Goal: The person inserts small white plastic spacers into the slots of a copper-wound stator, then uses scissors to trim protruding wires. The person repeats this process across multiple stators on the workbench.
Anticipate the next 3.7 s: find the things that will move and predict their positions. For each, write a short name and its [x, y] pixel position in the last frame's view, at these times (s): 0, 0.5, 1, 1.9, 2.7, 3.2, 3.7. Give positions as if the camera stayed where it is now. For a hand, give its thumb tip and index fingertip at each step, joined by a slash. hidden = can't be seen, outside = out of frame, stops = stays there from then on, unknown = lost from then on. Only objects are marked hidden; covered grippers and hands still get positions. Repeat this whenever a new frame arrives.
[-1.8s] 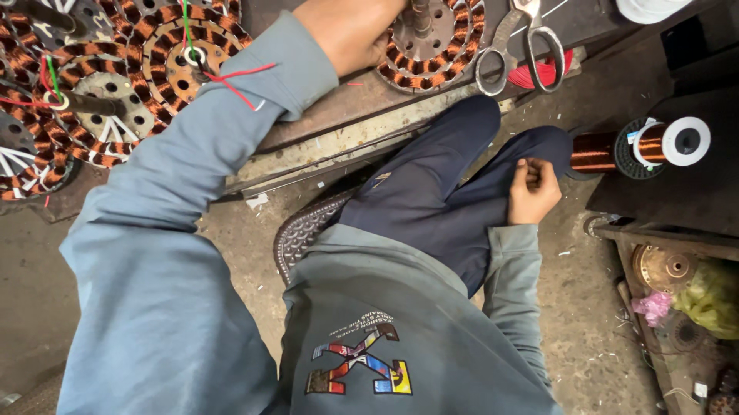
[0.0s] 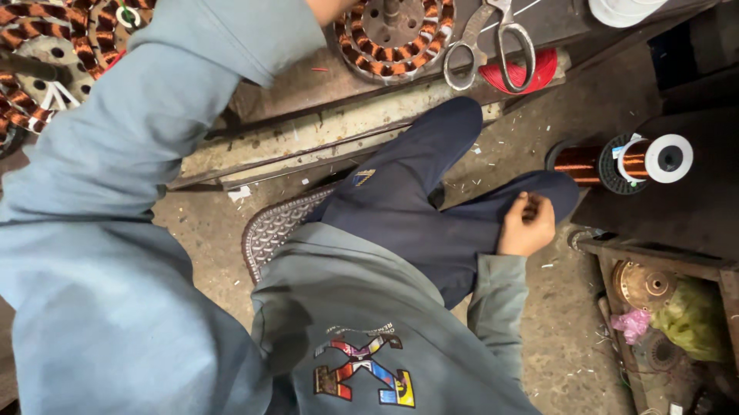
copper-wound stator with steel shaft: [393, 25] [393, 25] [393, 25] [397, 8] [396, 7] [408, 5] outside
right hand: [524, 193]/[526, 197] [523, 181]/[524, 187] [527, 166]/[525, 174] outside outside unknown

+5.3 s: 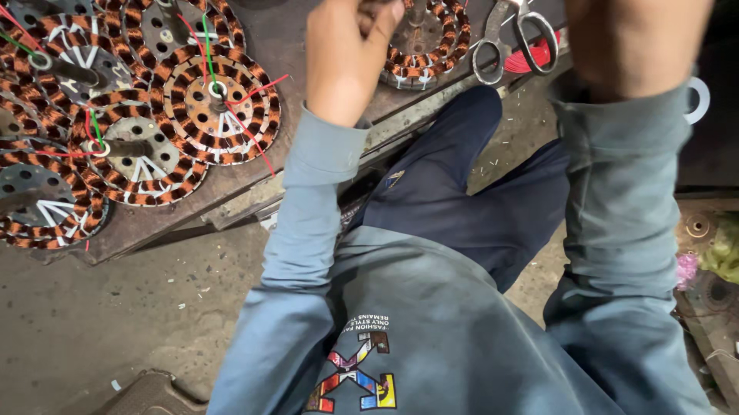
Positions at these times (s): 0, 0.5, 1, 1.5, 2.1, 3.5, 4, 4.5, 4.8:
copper-wound stator with steel shaft: [418, 37] [416, 42] [414, 47] [414, 49] [417, 57] [402, 65] stops
right hand: outside outside outside [471, 55]/[465, 68] [464, 15]/[461, 17] [434, 86]/[441, 86] [416, 134]/[416, 139] [456, 152]/[448, 164] [474, 154]/[465, 165]

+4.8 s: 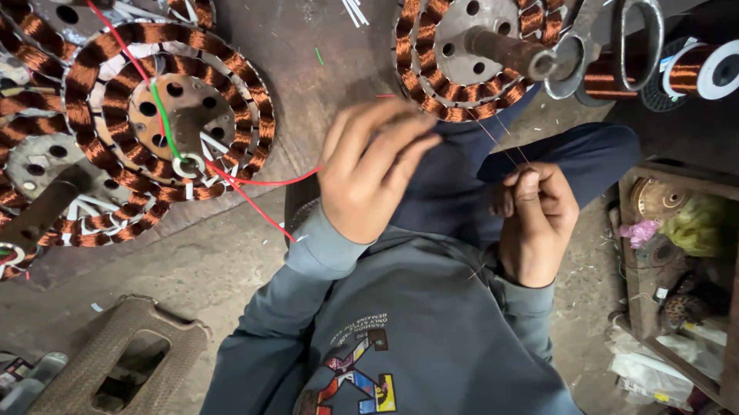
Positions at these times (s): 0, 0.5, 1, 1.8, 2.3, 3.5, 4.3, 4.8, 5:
copper-wound stator with steel shaft: [478, 41] [478, 41] [492, 28] [565, 32] stops
large metal scissors: [600, 29] [600, 29] [600, 29] [600, 29] [600, 29] [639, 95] [563, 195] [574, 185] [569, 192]
left hand: [433, 145]/[431, 114] [406, 115]/[409, 99] [457, 147]/[505, 115] [457, 203]/[490, 193] [482, 175]/[517, 163] [483, 201]/[507, 196] [460, 206]/[485, 201] [445, 203]/[471, 198] [439, 214]/[463, 208]
right hand: [533, 174]/[515, 181] [540, 198]/[523, 203] [504, 225]/[498, 236] [483, 147]/[466, 149] [500, 203]/[486, 206] [603, 148]/[606, 147] [574, 266]/[590, 247] [584, 254]/[603, 233] [584, 257]/[610, 237]

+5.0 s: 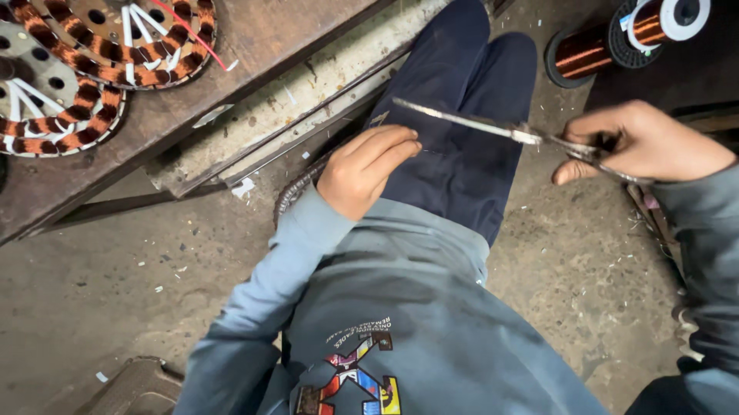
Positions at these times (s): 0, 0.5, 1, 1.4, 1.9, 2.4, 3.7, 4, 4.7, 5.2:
large metal scissors: [522, 134] [479, 170] [448, 174] [447, 169] [450, 163] [449, 160] [459, 155] [460, 150] [475, 151] [499, 137]
left hand: [395, 159]/[411, 141] [388, 58]/[419, 17] outside outside outside outside outside outside [450, 34]/outside [436, 28]/[434, 13]
right hand: [556, 187]/[575, 164] [511, 206]/[514, 180] [483, 211]/[480, 185] [482, 211]/[477, 181] [479, 210]/[481, 178] [479, 208]/[481, 178] [473, 211]/[486, 181] [482, 209]/[483, 179] [488, 209]/[495, 189] [490, 212]/[495, 197]

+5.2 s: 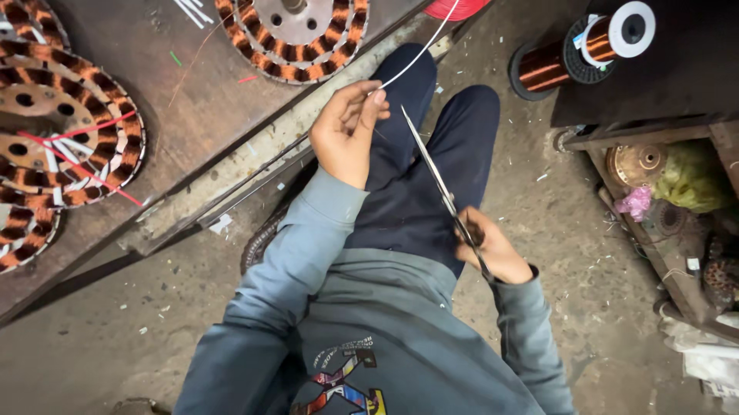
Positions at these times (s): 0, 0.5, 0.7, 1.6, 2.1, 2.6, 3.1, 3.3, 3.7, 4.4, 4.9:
large metal scissors: [446, 196] [417, 171] [416, 177] [400, 238] [365, 232] stops
long white plastic sleeving: [425, 48] [414, 80] [417, 81] [469, 55] stops
short white sleeve piece: hidden hidden hidden [328, 174] [392, 211] [411, 185] [396, 138] [391, 138] [387, 138] [380, 130] [375, 123]
left hand: [376, 99]/[374, 84] [381, 127]/[381, 115] [381, 130]/[384, 118] [331, 181]/[329, 171] [377, 217]/[375, 209] [357, 146]/[350, 129] [365, 145]/[361, 128] [365, 143]/[361, 125] [365, 144]/[361, 126] [361, 143]/[358, 108] [348, 129]/[361, 100]
right hand: [455, 252]/[459, 237] [431, 220]/[443, 212] [423, 225]/[438, 219] [449, 276]/[446, 248] [397, 217]/[397, 201] [418, 194]/[431, 187] [401, 148]/[415, 141] [397, 149]/[409, 144] [392, 148]/[404, 143] [385, 139]/[401, 135] [378, 136]/[396, 128]

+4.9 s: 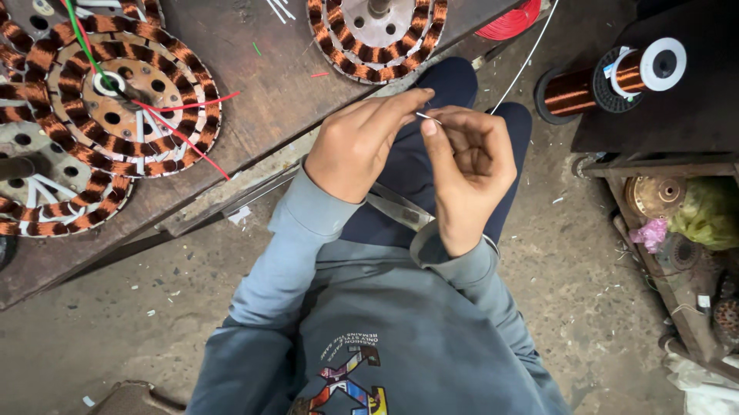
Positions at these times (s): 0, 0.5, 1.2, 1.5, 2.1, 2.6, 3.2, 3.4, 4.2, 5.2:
short white sleeve piece: [425, 116] [426, 122] [408, 120] [423, 125] [423, 122] [414, 115] [407, 83] [404, 68] stops
left hand: [402, 118]/[422, 90] [400, 122]/[419, 102] [383, 124]/[415, 90] [398, 121]/[410, 99] [400, 114]/[405, 100] [403, 119]/[413, 96] [405, 110]/[408, 116] [395, 84]/[408, 92] [412, 100]/[421, 93] [398, 117]/[402, 107]
right hand: [430, 128]/[450, 122] [428, 134]/[442, 119] [420, 128]/[432, 121] [433, 131]/[444, 127] [437, 130]/[448, 126] [426, 121]/[441, 122] [422, 128]/[435, 129] [425, 132]/[438, 132] [436, 127]/[441, 126] [421, 110]/[429, 106]

